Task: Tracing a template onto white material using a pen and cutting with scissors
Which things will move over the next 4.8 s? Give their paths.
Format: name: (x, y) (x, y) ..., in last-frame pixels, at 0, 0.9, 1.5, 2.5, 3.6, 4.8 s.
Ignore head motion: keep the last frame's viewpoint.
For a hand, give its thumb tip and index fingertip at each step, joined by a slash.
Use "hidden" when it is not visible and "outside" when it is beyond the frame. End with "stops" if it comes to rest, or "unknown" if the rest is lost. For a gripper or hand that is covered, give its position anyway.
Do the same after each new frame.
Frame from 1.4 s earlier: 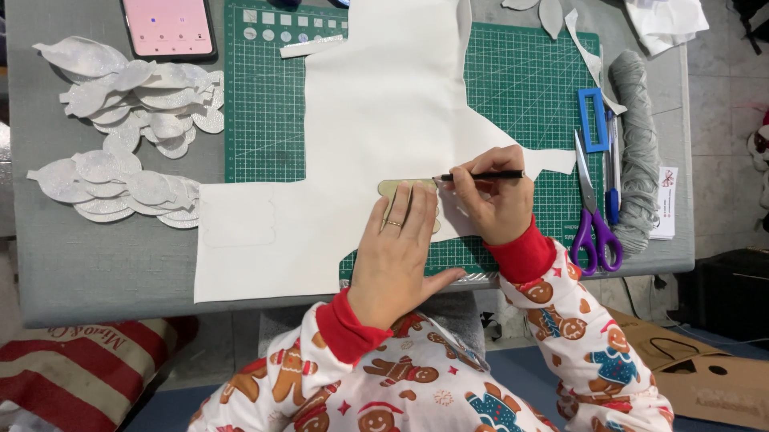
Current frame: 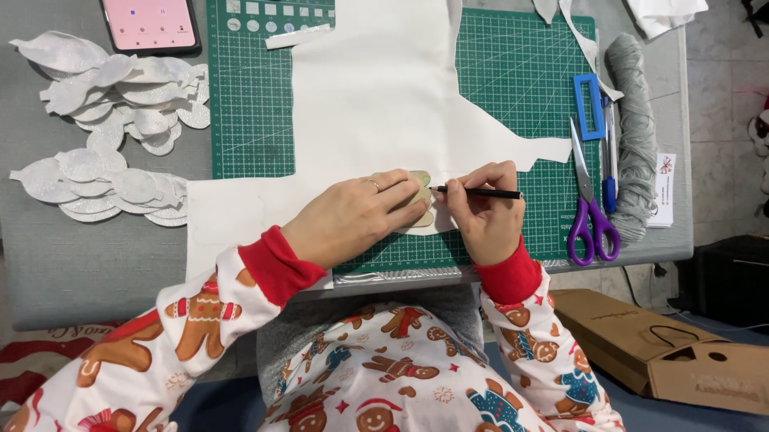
black pencil: (477, 192) (481, 202) (481, 205) (481, 213) (485, 220) (444, 225)
left hand: (410, 211)/(426, 201) (411, 210)/(425, 199) (414, 214)/(425, 202) (403, 210)/(424, 210) (398, 207)/(421, 212) (401, 217)/(406, 211)
right hand: (455, 177)/(471, 184) (458, 187)/(477, 193) (457, 190)/(474, 198) (458, 200)/(476, 206) (457, 209)/(478, 214) (418, 223)/(439, 222)

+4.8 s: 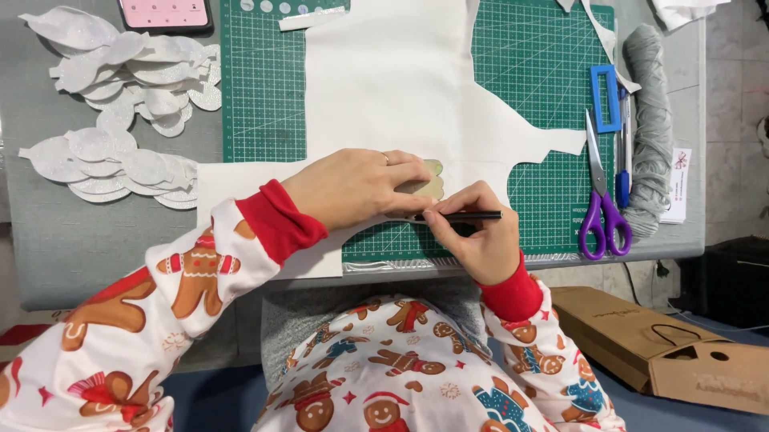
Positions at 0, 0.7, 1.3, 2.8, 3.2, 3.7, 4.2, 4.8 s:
black pencil: (455, 216) (488, 203) (501, 200) (421, 182) (419, 181) (426, 173) (423, 173) (426, 166)
left hand: (412, 207)/(417, 201) (408, 198)/(426, 204) (412, 201)/(431, 204) (460, 257)/(448, 205) stops
right hand: (429, 213)/(450, 213) (462, 200)/(481, 200) (476, 192)/(495, 194) (395, 192)/(416, 181) (397, 189)/(418, 178) (404, 177)/(426, 168) (403, 179)/(424, 168) (405, 168)/(427, 160)

